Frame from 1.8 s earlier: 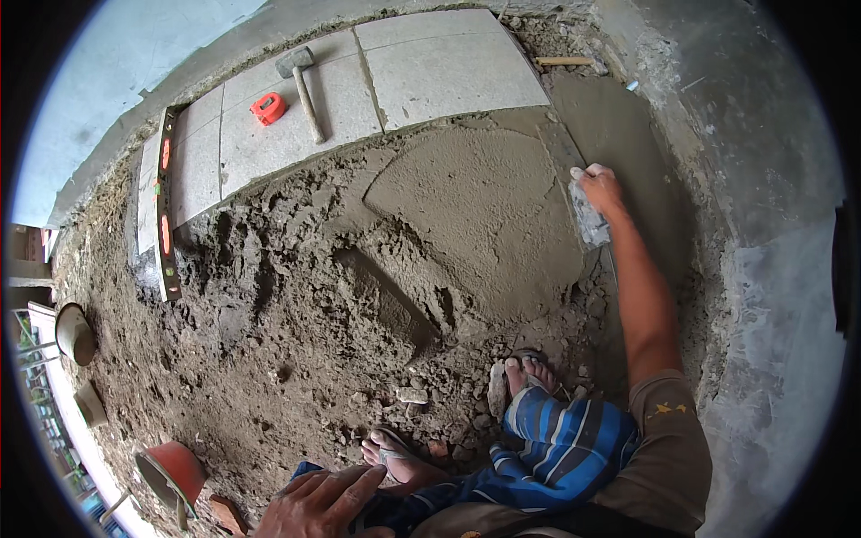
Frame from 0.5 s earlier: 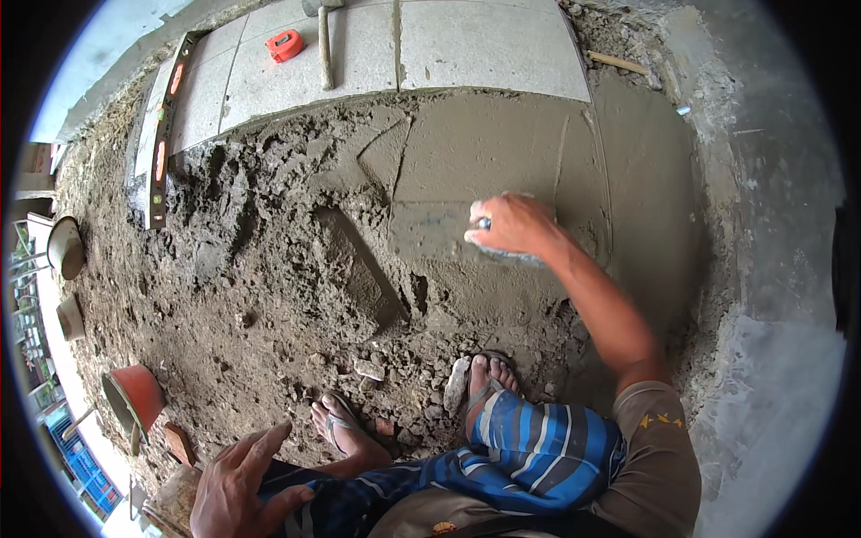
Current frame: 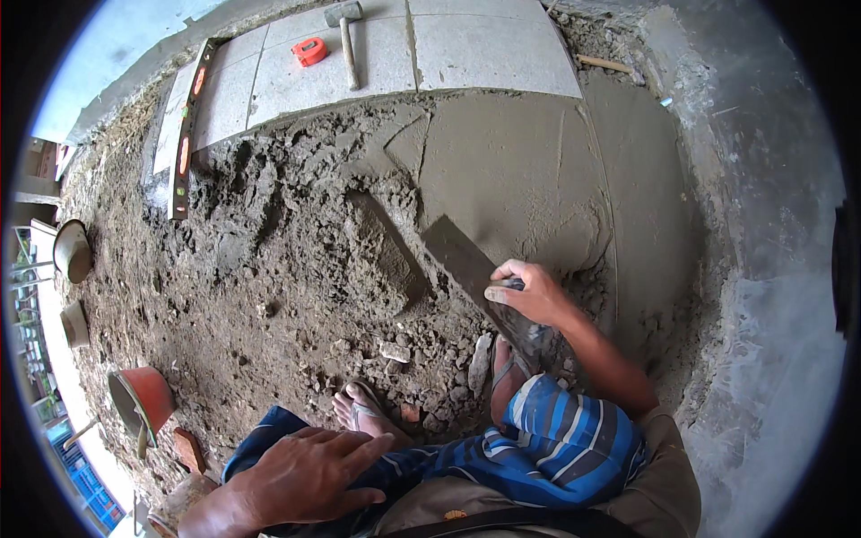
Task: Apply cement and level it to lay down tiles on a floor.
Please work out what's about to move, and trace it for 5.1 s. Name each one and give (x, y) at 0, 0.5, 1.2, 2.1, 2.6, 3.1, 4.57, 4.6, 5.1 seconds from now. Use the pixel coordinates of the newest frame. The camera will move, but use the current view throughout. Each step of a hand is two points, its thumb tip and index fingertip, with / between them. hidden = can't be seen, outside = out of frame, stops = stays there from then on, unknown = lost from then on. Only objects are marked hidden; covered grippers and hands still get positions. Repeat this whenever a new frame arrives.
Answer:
rectangular metal trowel: (482, 285) (446, 270) (467, 269) (378, 219) (495, 221) (469, 204) (621, 257) (608, 262) (633, 286)
left hand: (384, 499)/(390, 442) (348, 486)/(376, 423) (351, 484)/(370, 413) (363, 482)/(392, 410) (366, 463)/(391, 386) (365, 448)/(384, 377) (381, 399)/(399, 333) (380, 400)/(396, 334) (392, 392)/(409, 325)
right hand: (490, 292)/(496, 277) (450, 259)/(452, 265) (473, 260)/(474, 269) (378, 197)/(382, 208) (503, 211)/(501, 224) (475, 191)/(474, 200) (619, 253)/(623, 255) (612, 261)/(616, 262) (635, 284)/(640, 286)

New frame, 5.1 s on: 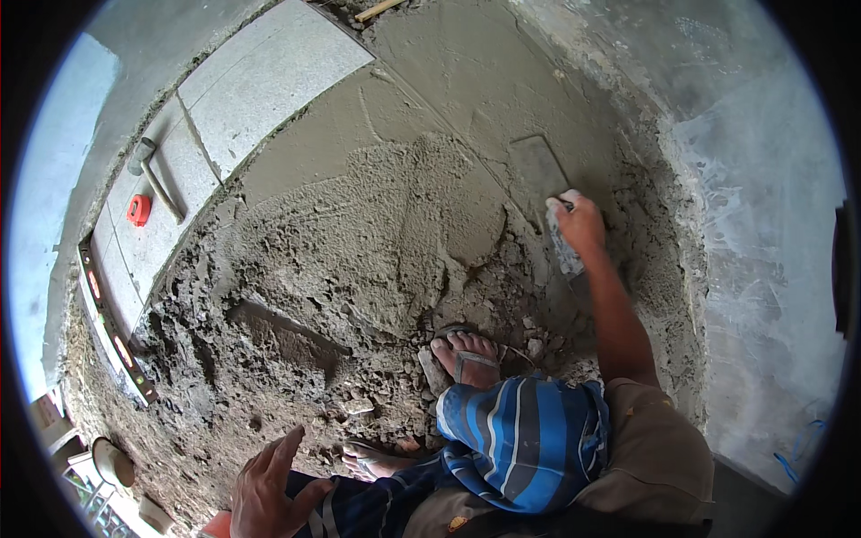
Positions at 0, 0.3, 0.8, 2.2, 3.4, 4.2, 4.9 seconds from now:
rectangular metal trowel: (552, 203) (465, 227) (526, 206) (617, 248) (468, 137) (372, 223) (371, 164)
left hand: (320, 482)/(297, 428) (322, 481)/(298, 426) (322, 488)/(295, 438) (332, 475)/(306, 426) (327, 478)/(292, 429) (324, 510)/(284, 461) outside/(300, 497)
right hand: (551, 201)/(560, 197) (467, 228)/(476, 220) (531, 205)/(535, 197) (621, 235)/(618, 249) (468, 142)/(480, 131) (367, 223)/(377, 210) (357, 161)/(369, 149)

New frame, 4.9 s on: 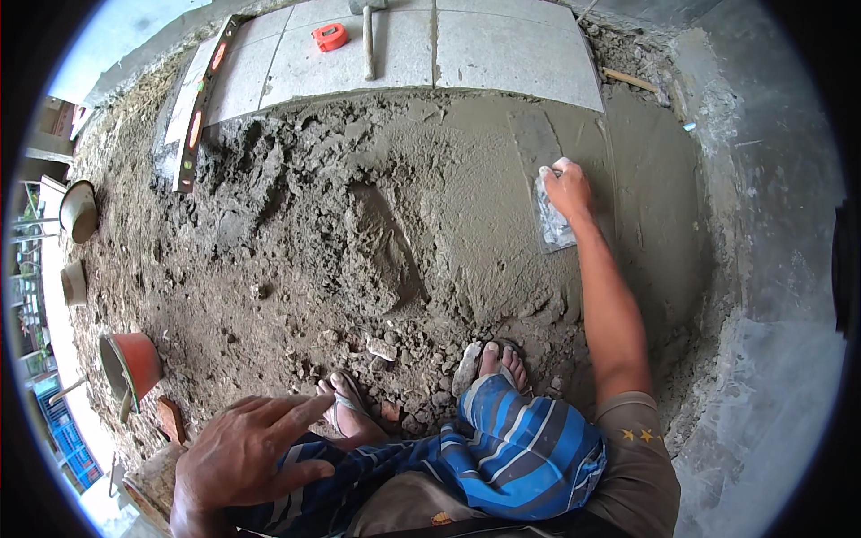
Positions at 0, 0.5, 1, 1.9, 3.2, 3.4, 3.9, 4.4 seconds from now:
rectangular metal trowel: (545, 179) (335, 281) (437, 187) (419, 217) (384, 222) (503, 224) (477, 176) (443, 118)
left hand: (338, 475)/(325, 398) (347, 499)/(348, 421) (339, 519)/(333, 441) (368, 485)/(373, 401) (332, 473)/(362, 404) (317, 460)/(343, 390) (352, 477)/(354, 394) (331, 511)/(338, 438)
right hand: (540, 168)/(550, 168) (336, 270)/(342, 273) (446, 181)/(447, 182) (421, 224)/(422, 223) (379, 252)/(384, 255) (499, 235)/(499, 226) (476, 174)/(471, 166) (435, 106)/(452, 100)

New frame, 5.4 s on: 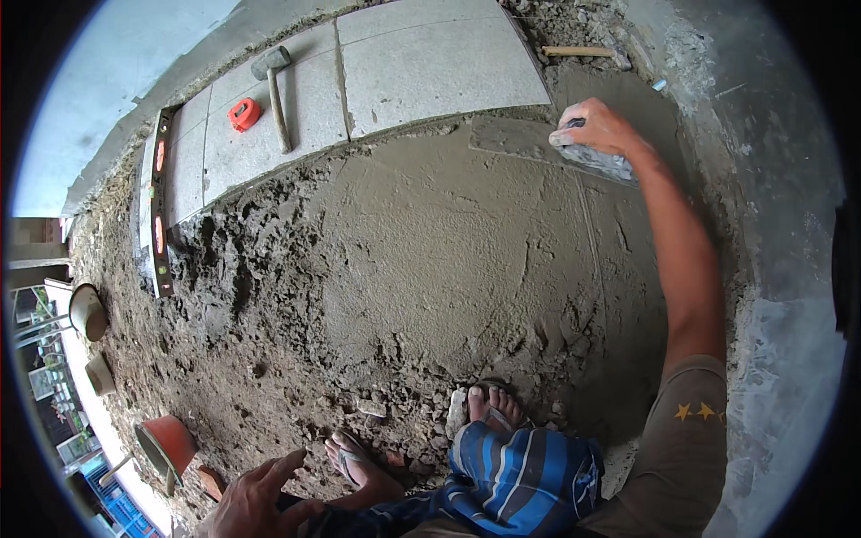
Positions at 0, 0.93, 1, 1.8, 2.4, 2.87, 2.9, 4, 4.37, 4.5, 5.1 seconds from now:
rectangular metal trowel: (552, 145) (349, 411) (342, 416) (349, 247) (405, 196) (406, 254) (409, 244) (422, 288) (430, 245) (456, 285) (579, 295)
left hand: (312, 504)/(297, 450) outside/(309, 520) outside/(303, 519) outside/(285, 520) outside/(306, 508) outside/(302, 509) outside/(304, 509) (307, 516)/(311, 467) (326, 509)/(329, 457) (323, 497)/(327, 444) (339, 493)/(344, 440)
right hand: (557, 140)/(565, 128) (351, 409)/(361, 396) (344, 415)/(355, 403) (347, 232)/(361, 247) (403, 196)/(415, 186) (406, 251)/(412, 233) (408, 247)/(415, 229) (424, 298)/(435, 283) (425, 253)/(435, 246) (454, 298)/(464, 289) (578, 306)/(589, 299)

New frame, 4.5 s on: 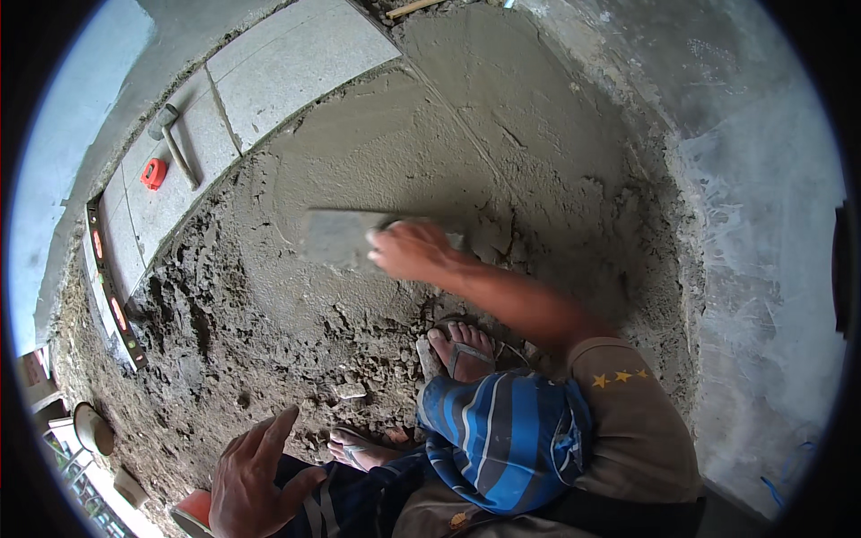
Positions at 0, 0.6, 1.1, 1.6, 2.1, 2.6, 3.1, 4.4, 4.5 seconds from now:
rectangular metal trowel: (374, 241) (492, 204) (640, 268) (616, 302) (591, 254) (501, 227) (479, 216) (651, 319) (651, 325)
left hand: (308, 470)/(286, 408) (319, 461)/(299, 398) (297, 451)/(280, 397) (303, 440)/(288, 383) (318, 464)/(285, 407) (315, 454)/(280, 402) (322, 455)/(287, 398) (284, 453)/(267, 410) (286, 448)/(271, 404)
right hand: (377, 252)/(384, 243) (496, 214)/(506, 205) (641, 269)/(652, 268) (620, 296)/(628, 301) (599, 255)/(608, 246) (508, 226)/(516, 217) (480, 219)/(490, 209) (657, 314)/(662, 320) (656, 320)/(660, 327)

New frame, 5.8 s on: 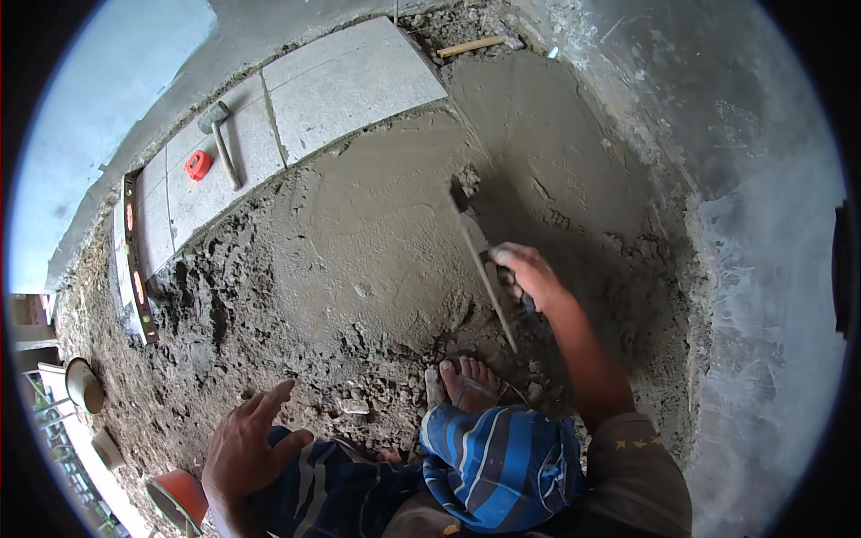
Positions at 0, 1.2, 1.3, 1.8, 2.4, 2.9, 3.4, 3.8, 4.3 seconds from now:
rectangular metal trowel: (486, 264) (353, 293) (328, 305) (420, 187) (372, 301) (346, 350) (312, 226) (374, 220) (332, 311)
left hand: (309, 442)/(284, 385) (299, 479)/(276, 420) (299, 490)/(276, 429) (284, 503)/(266, 451) (294, 506)/(268, 446) (300, 521)/(269, 460) outside/(269, 498) outside/(268, 502) outside/(269, 492)
right hand: (494, 261)/(491, 267) (356, 293)/(367, 282) (330, 311)/(339, 298) (413, 180)/(427, 177) (380, 299)/(391, 284) (350, 348)/(358, 333) (307, 228)/(321, 217) (365, 218)/(378, 207) (337, 323)/(348, 316)

